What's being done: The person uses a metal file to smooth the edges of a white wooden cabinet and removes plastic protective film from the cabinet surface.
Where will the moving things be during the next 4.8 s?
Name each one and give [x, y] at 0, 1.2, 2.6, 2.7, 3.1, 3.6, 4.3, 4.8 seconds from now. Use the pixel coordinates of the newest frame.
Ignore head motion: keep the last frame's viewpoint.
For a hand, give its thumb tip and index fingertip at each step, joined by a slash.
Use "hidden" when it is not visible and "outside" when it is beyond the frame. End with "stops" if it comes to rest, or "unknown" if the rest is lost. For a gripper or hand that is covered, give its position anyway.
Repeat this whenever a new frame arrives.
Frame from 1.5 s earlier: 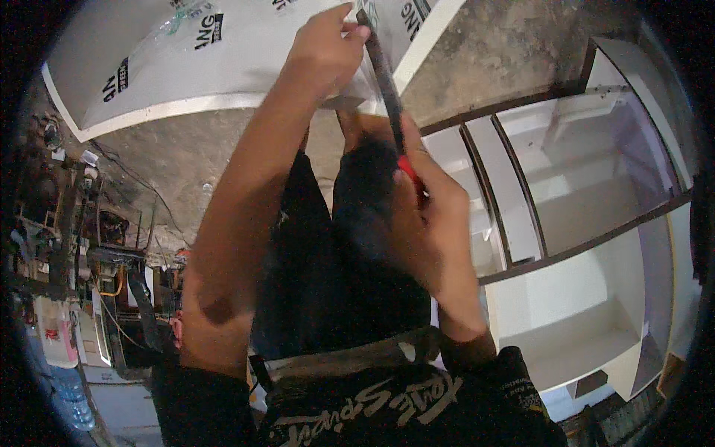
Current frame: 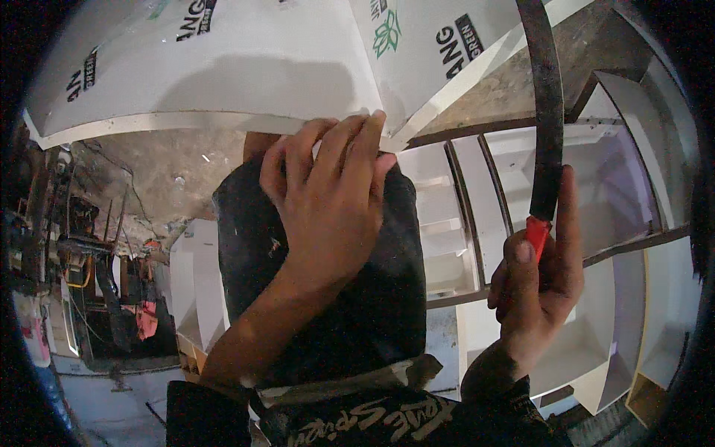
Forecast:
metal file with red handle: [547, 145] [569, 133] [618, 162] [619, 161] [635, 105] [666, 92] hidden hidden
short sheet of printed plastic film: [195, 34] [198, 9] outside stops
left hand: [383, 165]/[384, 138] [286, 8]/[272, 9] outside outside [452, 0]/outside [364, 96]/[365, 93] [322, 108]/[322, 98] outside
right hand: [523, 233]/[560, 176] [549, 234]/[574, 179] [592, 221]/[605, 187] [598, 214]/[605, 182] [635, 162]/[631, 128] [668, 131]/[663, 102] unknown

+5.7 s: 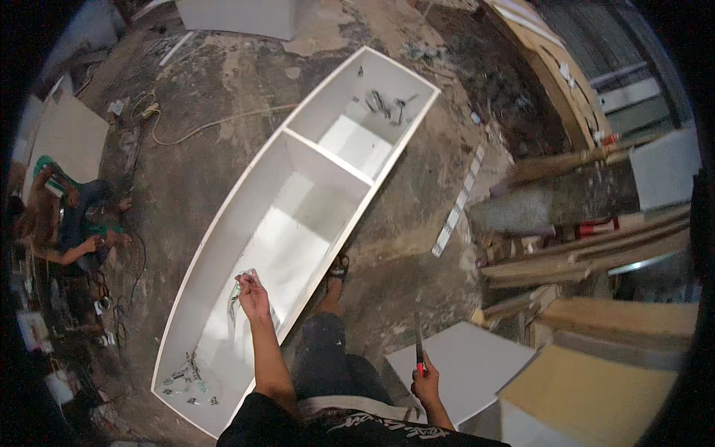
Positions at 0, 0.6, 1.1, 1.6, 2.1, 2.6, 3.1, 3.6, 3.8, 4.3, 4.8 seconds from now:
metal file with red handle: [419, 349] [491, 258] [527, 193] [405, 55] [423, 25] outside outside outside outside [454, 26] [505, 94]
long sheet of printed plastic film: [246, 296] [291, 237] [344, 145] [397, 134] [402, 104] [404, 68] [416, 55] [419, 57] [428, 55] [440, 120] [434, 171]
left hand: [242, 278]/[238, 275] [313, 209]/[307, 209] [366, 114]/[357, 113] [448, 49]/[442, 47] [489, 1]/[484, 1] [400, 114]/[377, 123] [400, 113]/[396, 112] [415, 117]/[403, 115] [416, 121]/[407, 121] [426, 171]/[388, 177] [332, 228]/[347, 229]
right hand: [415, 371]/[423, 350] [474, 287]/[476, 278] [517, 199]/[514, 201] [437, 77]/[431, 85] [435, 30]/[419, 36] outside outside outside outside [482, 45]/[463, 41] [513, 108]/[497, 105]

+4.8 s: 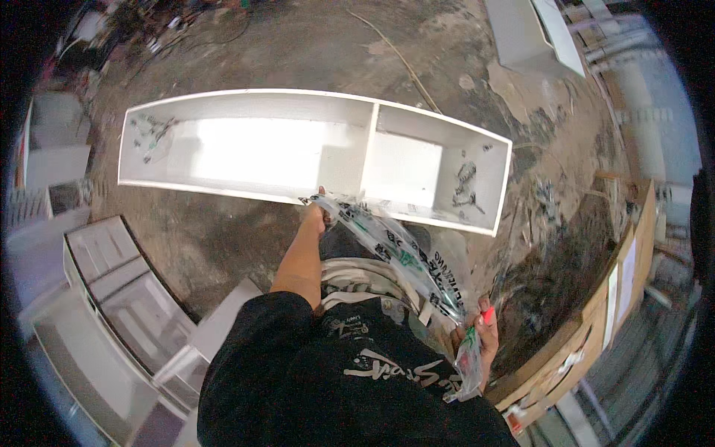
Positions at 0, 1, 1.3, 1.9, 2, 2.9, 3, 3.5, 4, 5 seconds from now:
metal file with red handle: [489, 306] [493, 278] [504, 263] [494, 264] [486, 274] [425, 347] [424, 339] [415, 340] [417, 334] [419, 327]
long sheet of printed plastic film: [408, 255] [408, 245] [422, 246] [414, 250] [401, 249] [355, 252] [354, 252] [347, 265] [355, 253] [334, 257]
left hand: [317, 186]/[325, 198] [322, 235]/[314, 234] [337, 239]/[330, 239] [322, 220]/[318, 209] [313, 209]/[311, 188] [320, 208]/[319, 205] [327, 210]/[325, 208] [326, 216]/[324, 217] [322, 215]/[324, 222] [317, 259]/[322, 256]
right hand: [474, 319]/[476, 300] [461, 309]/[470, 298] [473, 308]/[479, 300] [461, 309]/[471, 299] [454, 312]/[464, 302] [402, 379]/[414, 373] [397, 369]/[410, 364] [392, 374]/[405, 369] [393, 364]/[403, 359] [400, 362]/[410, 355]

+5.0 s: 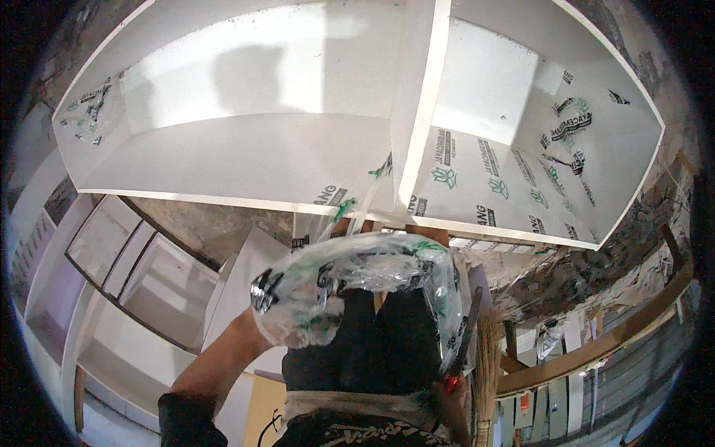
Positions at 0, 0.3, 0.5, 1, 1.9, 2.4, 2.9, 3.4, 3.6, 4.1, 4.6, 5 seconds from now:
metal file with red handle: [466, 339] [462, 333] [461, 328] [468, 312] [574, 319] [552, 337] [529, 336] [452, 308] [444, 315] [439, 318] [441, 323] [446, 330]
long sheet of printed plastic film: [357, 266] [342, 301] [332, 318] [324, 350] [266, 335] [306, 309] [258, 264] [230, 230] hidden hidden hidden hidden
small torn strip of plastic film: hidden hidden hidden hidden outside outside outside [399, 247] [388, 171] [394, 108] [388, 84] [232, 22]
left hand: [324, 312]/[333, 295] [306, 351]/[315, 335] [301, 371]/[309, 356] [293, 419]/[298, 404] [208, 345]/[208, 331] [212, 308]/[216, 290] [192, 280]/[191, 273] [377, 185]/[375, 159] [367, 147]/[367, 145] [385, 127]/[381, 128] [366, 99]/[365, 89] [215, 25]/[210, 12]
right hand: [433, 384]/[446, 375] [429, 382]/[442, 371] [427, 378]/[438, 368] [431, 355]/[443, 345] [497, 354]/[517, 342] [506, 358]/[517, 355] [477, 364]/[488, 362] [418, 344]/[428, 341] [414, 351]/[424, 348] [409, 361]/[420, 355] [412, 363]/[419, 357] [417, 365]/[425, 363]

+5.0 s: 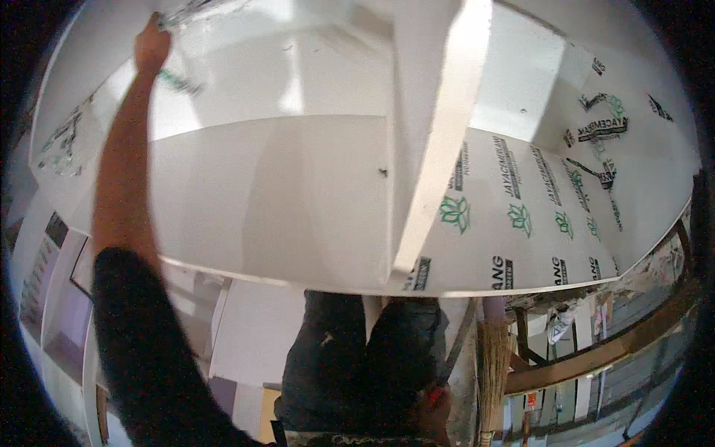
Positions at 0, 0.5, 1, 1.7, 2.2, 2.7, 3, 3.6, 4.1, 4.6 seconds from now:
metal file with red handle: [452, 355] [478, 361] [444, 375] [367, 340] [288, 328] [299, 314] [300, 312] [201, 280] [203, 274] [170, 261]
small torn strip of plastic film: [173, 34] [180, 318] [277, 296] hidden hidden hidden hidden hidden hidden hidden
left hand: [169, 34]/[162, 21] [179, 322]/[178, 317] [282, 302]/[278, 288] [283, 293]/[281, 264] [241, 292]/[243, 266] [177, 269]/[179, 249] [162, 258]/[160, 243] [130, 251]/[131, 236] [114, 242]/[116, 230] [106, 244]/[109, 231]
right hand: [420, 391]/[429, 389] [453, 391]/[452, 379] [421, 418]/[434, 403] [394, 416]/[389, 387] [324, 412]/[317, 374] [312, 404]/[315, 362] [314, 399]/[323, 359] [205, 356]/[208, 319] [203, 345]/[209, 310] [165, 327]/[177, 299]

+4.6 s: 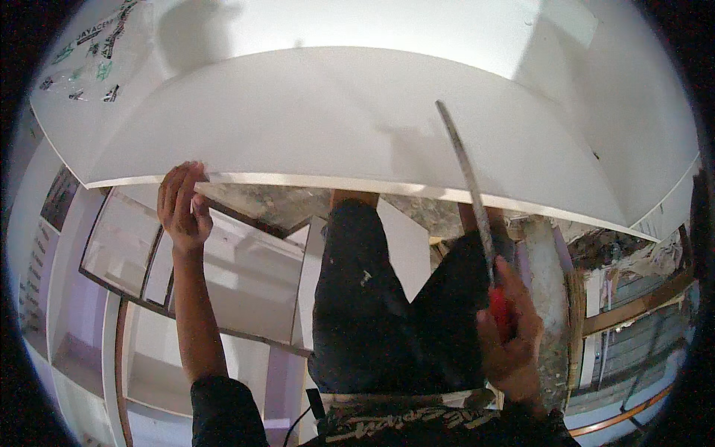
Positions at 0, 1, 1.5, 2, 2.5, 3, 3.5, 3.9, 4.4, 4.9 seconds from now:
metal file with red handle: [478, 207] [447, 206] [267, 193] [272, 177] [204, 192] [123, 224] [116, 220] [114, 217] [114, 212] [113, 200]
left hand: [197, 191]/[197, 167] [133, 183]/[133, 167] [107, 190]/[109, 173] [100, 190]/[102, 177] [110, 187]/[104, 181] [110, 212]/[101, 180] [117, 207]/[119, 179] [116, 206]/[117, 178] [110, 202]/[117, 175] [117, 192]/[116, 174]
right hand: [482, 312]/[501, 261] [434, 310]/[464, 258] [263, 296]/[292, 245] [258, 281]/[296, 235] [204, 290]/[206, 245] [125, 292]/[113, 252] [117, 277]/[110, 245] [117, 273]/[110, 239] [119, 269]/[110, 235] [120, 258]/[111, 226]

